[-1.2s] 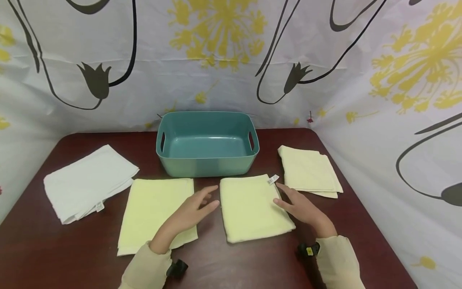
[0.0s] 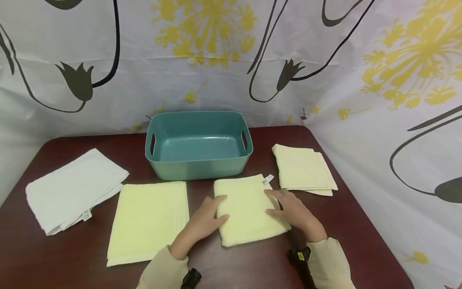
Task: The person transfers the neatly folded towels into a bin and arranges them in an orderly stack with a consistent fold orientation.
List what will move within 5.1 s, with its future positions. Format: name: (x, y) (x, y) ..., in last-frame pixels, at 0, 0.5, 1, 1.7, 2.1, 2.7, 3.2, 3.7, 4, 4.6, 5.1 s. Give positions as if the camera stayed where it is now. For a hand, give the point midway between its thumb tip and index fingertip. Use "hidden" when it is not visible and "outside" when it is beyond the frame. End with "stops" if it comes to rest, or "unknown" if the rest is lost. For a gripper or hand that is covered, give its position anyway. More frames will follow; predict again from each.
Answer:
folded yellow towel with white tag: (249, 210) (248, 209) (248, 210) (249, 211) (248, 209) (249, 208) (248, 203) (245, 198) (243, 196) (234, 186) (226, 179)
left hand: (231, 205) (231, 206) (231, 208) (229, 205) (228, 205) (229, 204) (225, 199) (222, 196) (219, 192) (210, 184) (202, 177)
right hand: (271, 202) (268, 201) (266, 202) (267, 203) (268, 203) (270, 202) (270, 197) (268, 192) (267, 189) (260, 180) (252, 172)

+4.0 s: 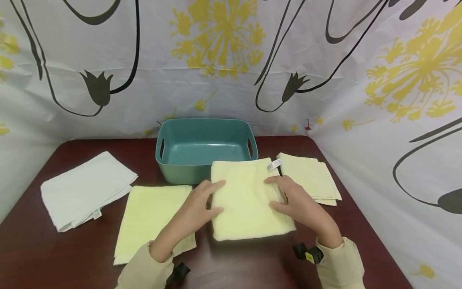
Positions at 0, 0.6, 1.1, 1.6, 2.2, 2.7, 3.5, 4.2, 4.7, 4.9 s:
folded yellow towel with white tag: (249, 199) (241, 189) (233, 181) (229, 173) (221, 162) (215, 154) (211, 140) (209, 132) stops
left hand: (226, 195) (218, 186) (210, 178) (207, 170) (198, 160) (193, 152) (189, 137) (189, 128) stops
right hand: (273, 194) (265, 184) (258, 176) (254, 168) (245, 158) (240, 149) (234, 135) (231, 127) stops

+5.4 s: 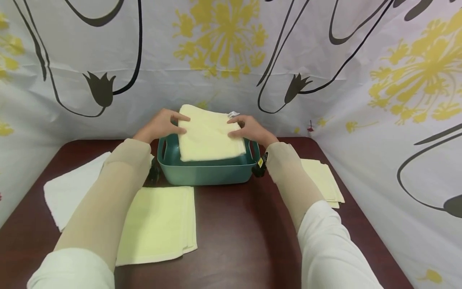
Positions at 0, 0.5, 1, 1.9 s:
folded yellow towel with white tag: (210, 135) (210, 138) (211, 144) (209, 152)
left hand: (192, 126) (193, 129) (195, 135) (195, 144)
right hand: (231, 129) (230, 130) (231, 135) (228, 145)

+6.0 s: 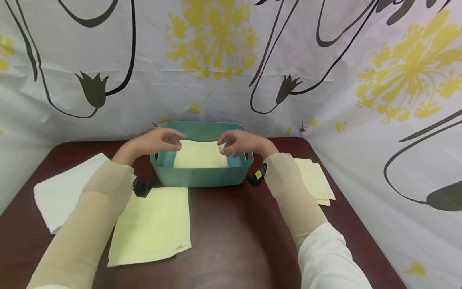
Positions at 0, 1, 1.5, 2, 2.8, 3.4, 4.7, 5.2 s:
left hand: (188, 144) (181, 171) (172, 180) (165, 189) (153, 200) (146, 204) (125, 212) (126, 215)
right hand: (224, 149) (231, 165) (229, 175) (224, 184) (206, 201) (199, 209) (189, 213) (186, 214)

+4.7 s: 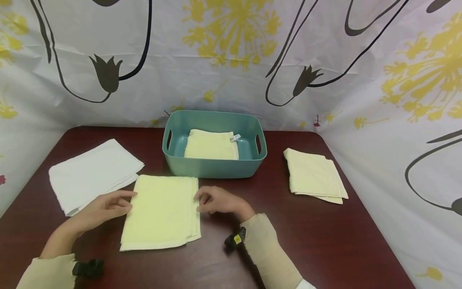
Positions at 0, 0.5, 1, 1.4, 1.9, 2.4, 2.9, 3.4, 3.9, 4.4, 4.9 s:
folded yellow towel with uneven edges: (162, 211) (162, 211) (162, 211) (162, 212) (162, 212) (163, 212) (164, 211) (167, 209) (169, 209) (173, 202) (180, 187)
left hand: (137, 202) (138, 204) (143, 204) (146, 204) (148, 206) (146, 203) (145, 202) (146, 200) (147, 199) (149, 194) (158, 181)
right hand: (200, 206) (197, 206) (191, 205) (189, 205) (190, 205) (190, 204) (191, 203) (196, 201) (199, 201) (204, 196) (212, 182)

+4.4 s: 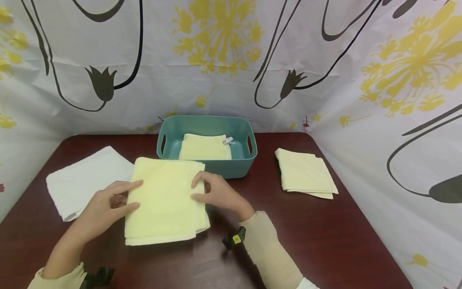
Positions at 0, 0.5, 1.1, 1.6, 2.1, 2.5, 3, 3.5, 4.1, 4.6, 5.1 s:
folded yellow towel with uneven edges: (167, 200) (173, 185) (190, 169) (199, 159) (202, 152) (203, 147) (203, 141) (206, 137) (206, 131) (206, 129) (209, 127)
left hand: (144, 194) (152, 180) (169, 162) (178, 152) (181, 145) (182, 141) (182, 135) (186, 130) (186, 124) (187, 121) (191, 119)
right hand: (197, 194) (204, 180) (218, 164) (226, 156) (228, 149) (229, 144) (228, 137) (229, 133) (230, 127) (229, 125) (231, 123)

